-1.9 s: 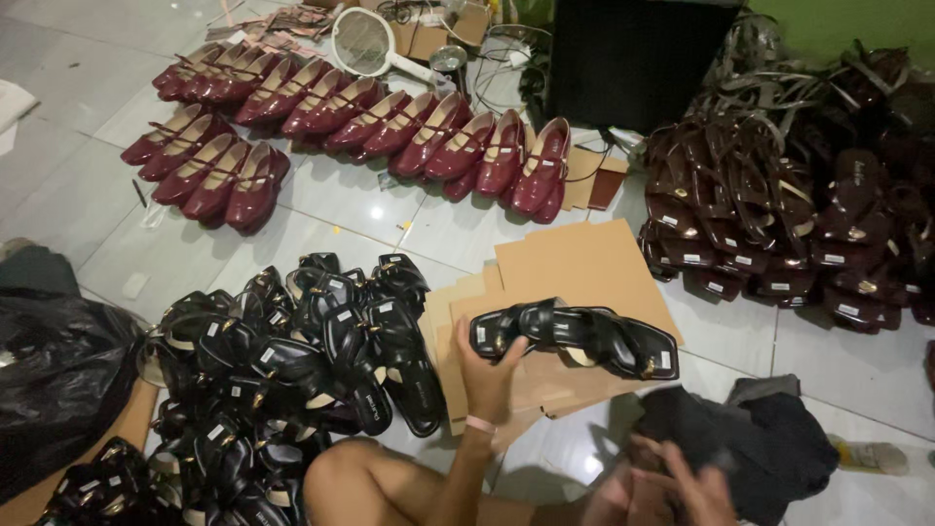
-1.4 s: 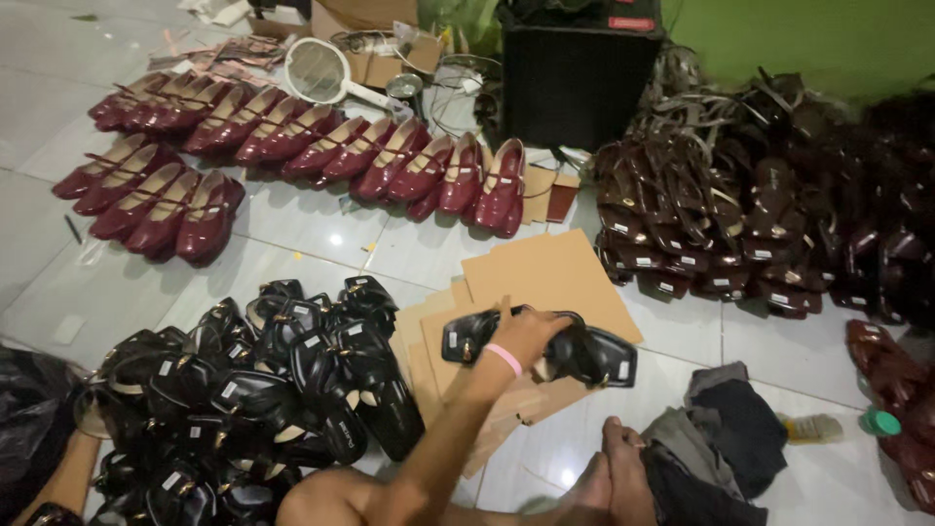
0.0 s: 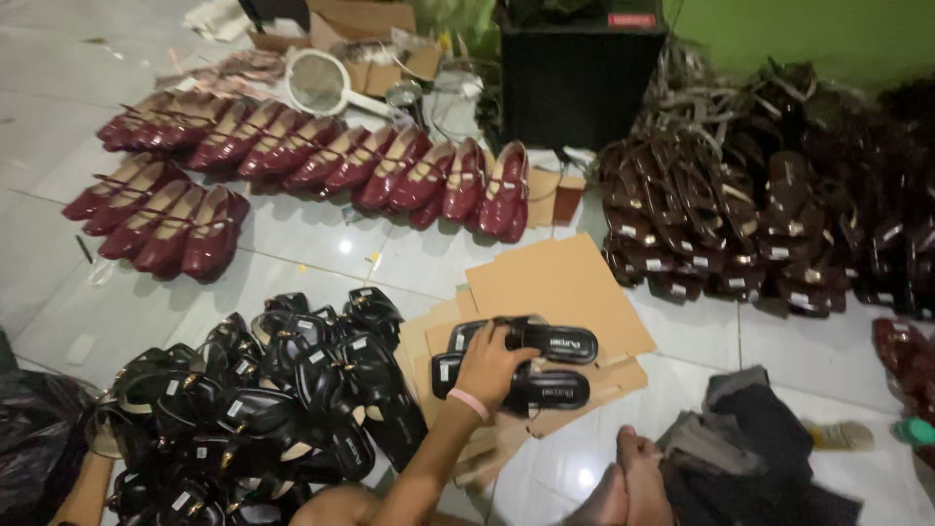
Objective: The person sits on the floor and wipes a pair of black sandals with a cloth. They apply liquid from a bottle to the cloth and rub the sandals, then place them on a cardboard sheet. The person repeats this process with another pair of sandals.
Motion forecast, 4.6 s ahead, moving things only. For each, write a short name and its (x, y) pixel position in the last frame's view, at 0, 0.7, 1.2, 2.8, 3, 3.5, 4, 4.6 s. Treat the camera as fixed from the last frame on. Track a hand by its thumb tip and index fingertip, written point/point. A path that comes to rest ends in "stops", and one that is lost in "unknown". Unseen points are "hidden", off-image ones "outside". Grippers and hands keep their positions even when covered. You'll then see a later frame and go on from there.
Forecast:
black strappy sandal: (526, 340) (561, 370) (546, 355) (604, 417) (593, 414) (604, 432) stops
black strappy sandal: (514, 387) (494, 388) stops
dark grey cloth: (738, 453) (771, 476) (772, 484) (782, 469) (775, 474) (722, 450) (719, 450) (717, 440)
left hand: (507, 363)/(535, 348) (531, 363)/(540, 337) (523, 370)/(523, 354) (607, 425)/(592, 367) (597, 414)/(576, 357) (611, 434)/(589, 373) (597, 427)/(587, 376) (609, 448)/(588, 376)
right hand: (622, 420)/(617, 439) (618, 459)/(620, 446) (620, 458)/(621, 445) (858, 368)/outside (877, 413)/(911, 412) (647, 484)/(670, 450) (624, 498)/(646, 467) (641, 479)/(656, 465)

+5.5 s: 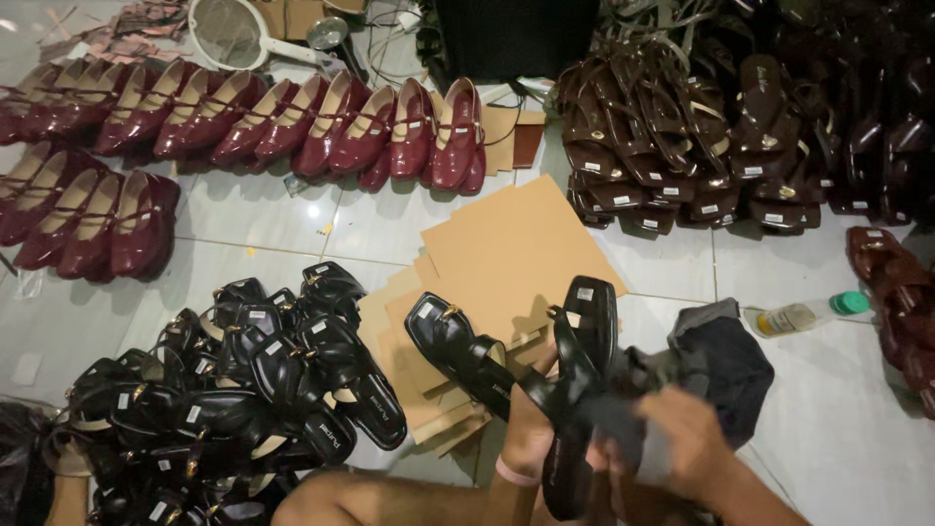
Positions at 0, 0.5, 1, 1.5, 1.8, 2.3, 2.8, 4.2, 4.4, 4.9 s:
black strappy sandal: (579, 383) (578, 386) (569, 388) (561, 373) (550, 355) (539, 337) (541, 343) stops
left hand: (577, 380)/(574, 340) (574, 384)/(571, 346) (561, 404)/(569, 343) (557, 350)/(566, 328) (548, 339)/(552, 319) (563, 369)/(503, 330) (540, 360)/(546, 363) (547, 367)/(541, 385) (550, 372)/(544, 383) (544, 366)/(548, 373)
right hand: (611, 442)/(630, 429) (612, 444)/(633, 422) (628, 434)/(634, 408) (614, 404)/(619, 392) (563, 395)/(576, 345) (552, 380)/(561, 336) (582, 382)/(586, 353) (593, 393)/(596, 366) (590, 389)/(601, 379) (589, 388)/(592, 360)

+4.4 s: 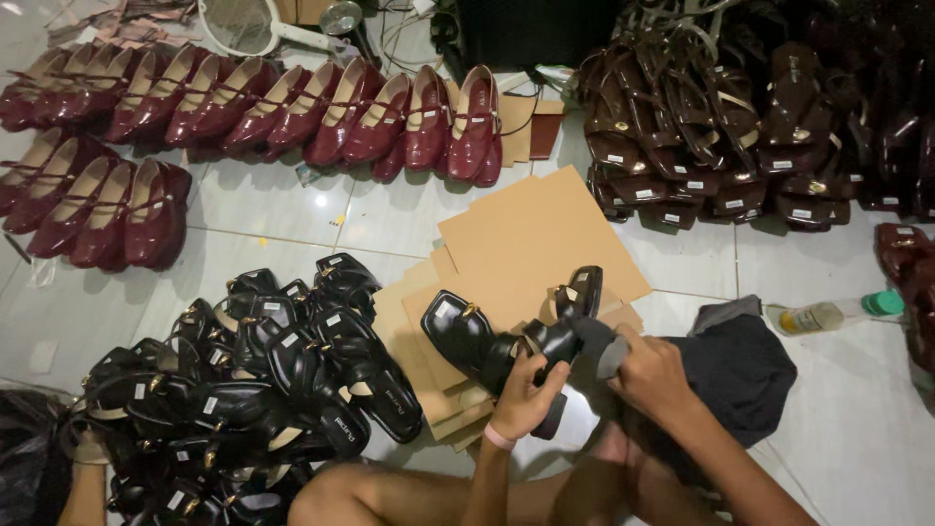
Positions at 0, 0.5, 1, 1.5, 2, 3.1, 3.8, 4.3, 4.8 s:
black strappy sandal: (561, 340) (557, 341) (556, 340) (553, 340) (552, 339) (575, 340) (644, 361) (603, 345) (552, 314)
clear bottle with green cap: (837, 313) (837, 313) (837, 313) (837, 313) (837, 313) (837, 313) (816, 318) (821, 325) (708, 270)
left hand: (565, 368)/(558, 379) (558, 362)/(562, 368) (555, 358)/(558, 372) (553, 350)/(554, 369) (554, 353)/(557, 368) (565, 363)/(570, 373) (627, 378)/(642, 380) (605, 411)/(601, 357) (549, 367)/(546, 336)
right hand: (604, 385)/(615, 375) (603, 384)/(607, 356) (601, 386)/(600, 353) (601, 386)/(604, 364) (599, 385)/(603, 366) (800, 321)/(883, 320) (869, 297)/(874, 308) (858, 305)/(813, 297) (717, 248)/(742, 246)

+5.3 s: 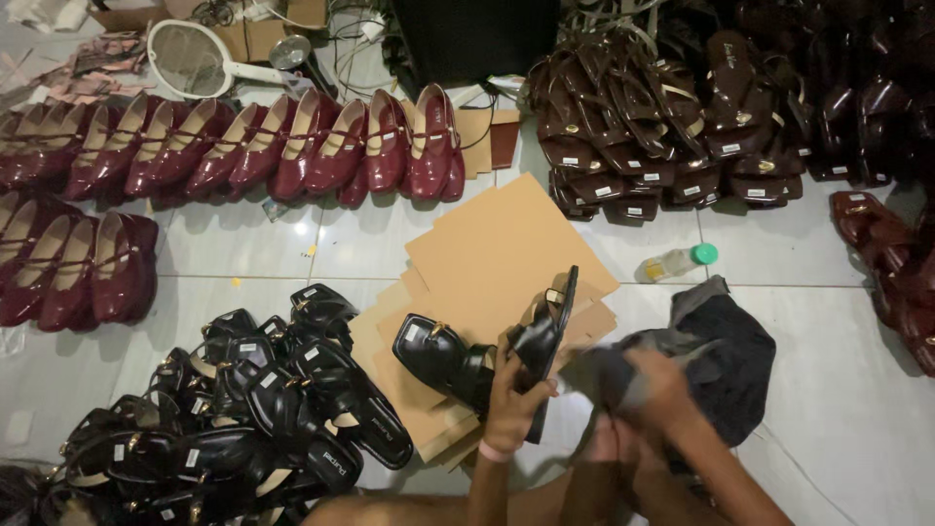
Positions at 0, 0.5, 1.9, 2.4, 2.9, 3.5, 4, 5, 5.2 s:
left hand: (552, 386)/(544, 355) (557, 383)/(551, 343) (566, 388)/(565, 354) (568, 392)/(561, 355) (562, 393)/(561, 359) (568, 394)/(562, 356) (566, 393)/(561, 370) stops
right hand: (614, 374)/(620, 345) (600, 369)/(592, 337) (607, 378)/(606, 354) (606, 397)/(616, 381) (606, 386)/(609, 370) (607, 381)/(602, 356) (608, 392)/(601, 369) (608, 388)/(608, 356) (600, 399)/(597, 368)

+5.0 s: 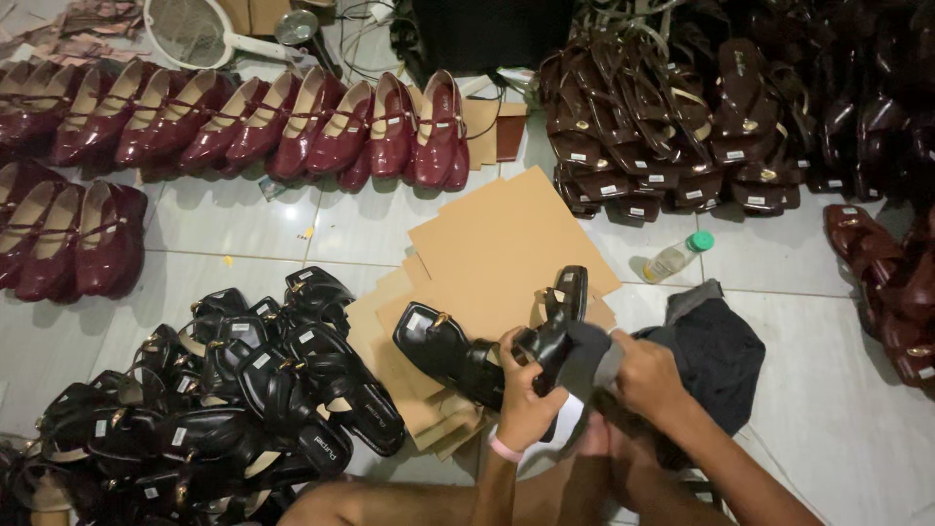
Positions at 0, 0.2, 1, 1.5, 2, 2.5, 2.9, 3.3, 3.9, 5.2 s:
black strappy sandal: (552, 343) (554, 340) (553, 342) (551, 352) (557, 350) (595, 362) (577, 352) (607, 359) (600, 361) (579, 366)
dark grey cloth: (698, 362) (691, 362) (689, 365) (692, 363) (688, 363) (685, 360) (674, 367) (687, 377) (720, 384) (682, 362)
clear bottle with green cap: (676, 257) (676, 257) (676, 257) (676, 257) (676, 257) (676, 257) (676, 257) (676, 257) (676, 257) (764, 273)
left hand: (565, 388)/(560, 365) (564, 388)/(561, 367) (564, 391)/(561, 358) (562, 394)/(559, 359) (568, 401)/(568, 359) (596, 396)/(612, 368) (589, 398)/(595, 368) (615, 415)/(600, 352) (612, 406)/(610, 354) (598, 412)/(585, 360)
right hand: (599, 385)/(600, 354) (591, 395)/(590, 365) (594, 392)/(593, 356) (604, 387)/(601, 358) (598, 408)/(591, 372) (645, 392)/(655, 397) (676, 384)/(663, 364) (636, 417)/(636, 419) (850, 380)/(792, 348) (814, 252)/(787, 253)

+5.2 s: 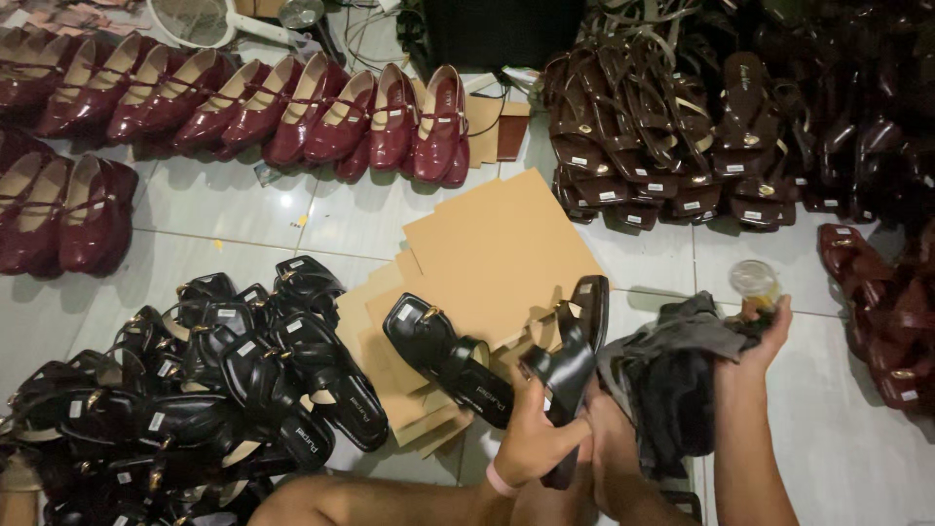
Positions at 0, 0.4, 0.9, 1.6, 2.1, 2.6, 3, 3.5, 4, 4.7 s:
black strappy sandal: (567, 371) (559, 367) (557, 361) (538, 343) (542, 342) (545, 346) (541, 349) (540, 349) (549, 353) (539, 353)
clear bottle with green cap: (755, 288) (775, 290) (712, 273) (657, 268) stops
left hand: (583, 418)/(574, 365) (578, 412)/(565, 353) (571, 404)/(557, 355) (555, 380)/(552, 340) (555, 393)/(555, 345) (566, 398)/(568, 365) (557, 396)/(554, 354) (557, 404)/(552, 354) (567, 409)/(557, 361) (560, 408)/(545, 346)
right hand: (806, 271)/(779, 270) (805, 278)/(779, 262) (755, 254)/(816, 265) (583, 390)/(570, 371) (586, 398)/(577, 382) (574, 395)/(573, 379) (581, 380)/(582, 369) (575, 399)/(585, 393) (576, 402)/(578, 389) (574, 410)/(588, 403)

